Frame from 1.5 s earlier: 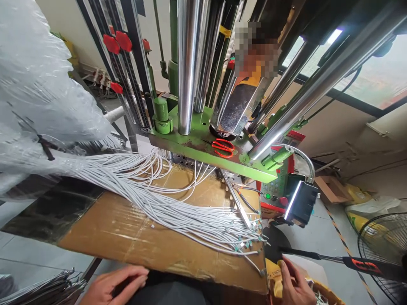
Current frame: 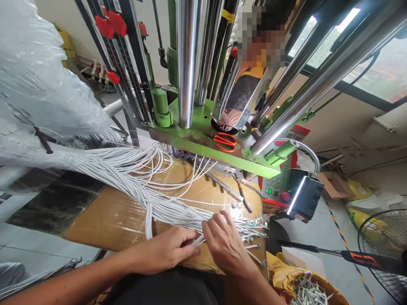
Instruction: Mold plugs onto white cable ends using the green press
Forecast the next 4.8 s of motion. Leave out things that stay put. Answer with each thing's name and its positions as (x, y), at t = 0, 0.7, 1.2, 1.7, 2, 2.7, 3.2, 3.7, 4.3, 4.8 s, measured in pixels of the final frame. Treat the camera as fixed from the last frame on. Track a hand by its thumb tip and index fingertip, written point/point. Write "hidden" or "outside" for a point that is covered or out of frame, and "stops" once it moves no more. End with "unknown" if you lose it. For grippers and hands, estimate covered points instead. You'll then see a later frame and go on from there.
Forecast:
long metal jig bar: (224, 186) (224, 186) (219, 183) (216, 194) (213, 202) stops
small bunch of white cables: (194, 241) (180, 254) (172, 225) (187, 235) (189, 236) (190, 228) (186, 220) (189, 224) (188, 222) (185, 218)
left hand: (196, 245)/(191, 256) (194, 249)/(189, 270) (194, 222)/(190, 221) (197, 236)/(212, 234) (200, 236)/(213, 236) (209, 223)/(213, 223) (204, 214)/(204, 214) (205, 216)/(208, 218) (205, 215)/(210, 216) (202, 202)/(202, 201)
right hand: (214, 229)/(209, 226) (209, 231)/(202, 209) (230, 192)/(226, 185) unknown

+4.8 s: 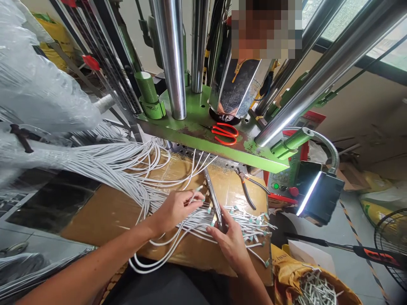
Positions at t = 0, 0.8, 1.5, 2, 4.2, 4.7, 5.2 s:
long metal jig bar: (214, 198) (215, 200) (215, 199) (216, 199) (225, 204) stops
small bunch of white cables: (196, 168) (196, 168) (196, 168) (196, 168) (206, 153) (206, 152) (198, 144)
small bunch of white cables: (183, 216) (187, 215) (186, 210) (189, 209) (199, 209) stops
left hand: (201, 200)/(202, 198) (197, 203)/(209, 202) (200, 189)/(199, 181) (204, 190)/(210, 188) (207, 161)/(206, 150) (210, 157)/(210, 156) (197, 144)/(204, 150)

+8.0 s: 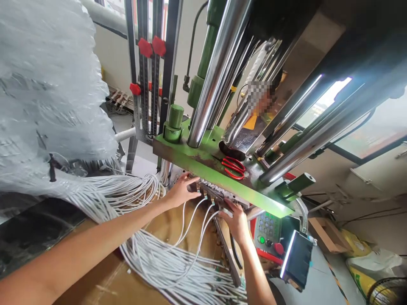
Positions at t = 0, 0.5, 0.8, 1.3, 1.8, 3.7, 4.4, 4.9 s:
small bunch of white cables: (196, 222) (195, 220) (195, 219) (194, 217) (195, 208) (194, 214) stops

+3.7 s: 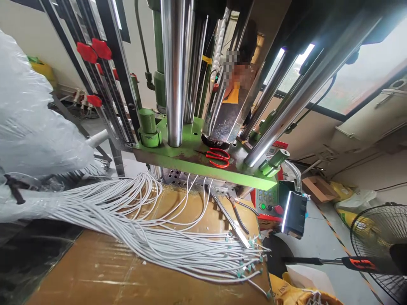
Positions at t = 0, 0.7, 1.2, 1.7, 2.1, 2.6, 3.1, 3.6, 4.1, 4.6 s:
long metal jig bar: (230, 219) (230, 219) (231, 223) (219, 204) (219, 212) (219, 212) (219, 212) (219, 212) (217, 205) (215, 229)
small bunch of white cables: hidden hidden hidden hidden (194, 228) (195, 243) (182, 291) (189, 283) (181, 258) (189, 272)

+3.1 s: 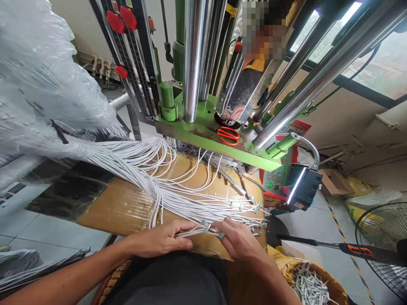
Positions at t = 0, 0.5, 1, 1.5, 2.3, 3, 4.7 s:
long metal jig bar: (229, 179) (229, 179) (225, 175) (223, 192) (221, 195) (226, 195) (232, 196)
small bunch of white cables: (191, 231) (197, 226) (191, 210) (197, 222) (198, 223) (199, 212) (205, 208)
left hand: (198, 245)/(204, 242) (206, 230)/(203, 240) (209, 205)/(204, 206) (207, 220)/(216, 222) (206, 220)/(219, 220) (213, 207)/(219, 207) (218, 194)/(223, 199)
right hand: (219, 232)/(211, 227) (221, 213)/(217, 192) (236, 187)/(233, 179) (226, 213)/(224, 199) (220, 216)/(222, 198) (223, 216)/(227, 200) (231, 216)/(233, 202)

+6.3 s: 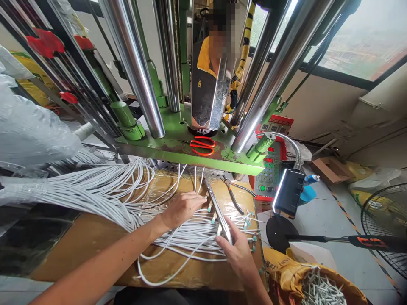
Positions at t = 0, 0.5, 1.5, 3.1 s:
small bunch of white cables: (189, 180) (189, 180) (173, 166) (159, 151)
left hand: (203, 203)/(209, 202) (203, 203)/(209, 202) (189, 173)/(192, 156) (182, 155)/(189, 163)
right hand: (218, 235)/(222, 215) (217, 235)/(221, 215) (198, 147)/(198, 145) (210, 160)/(213, 163)

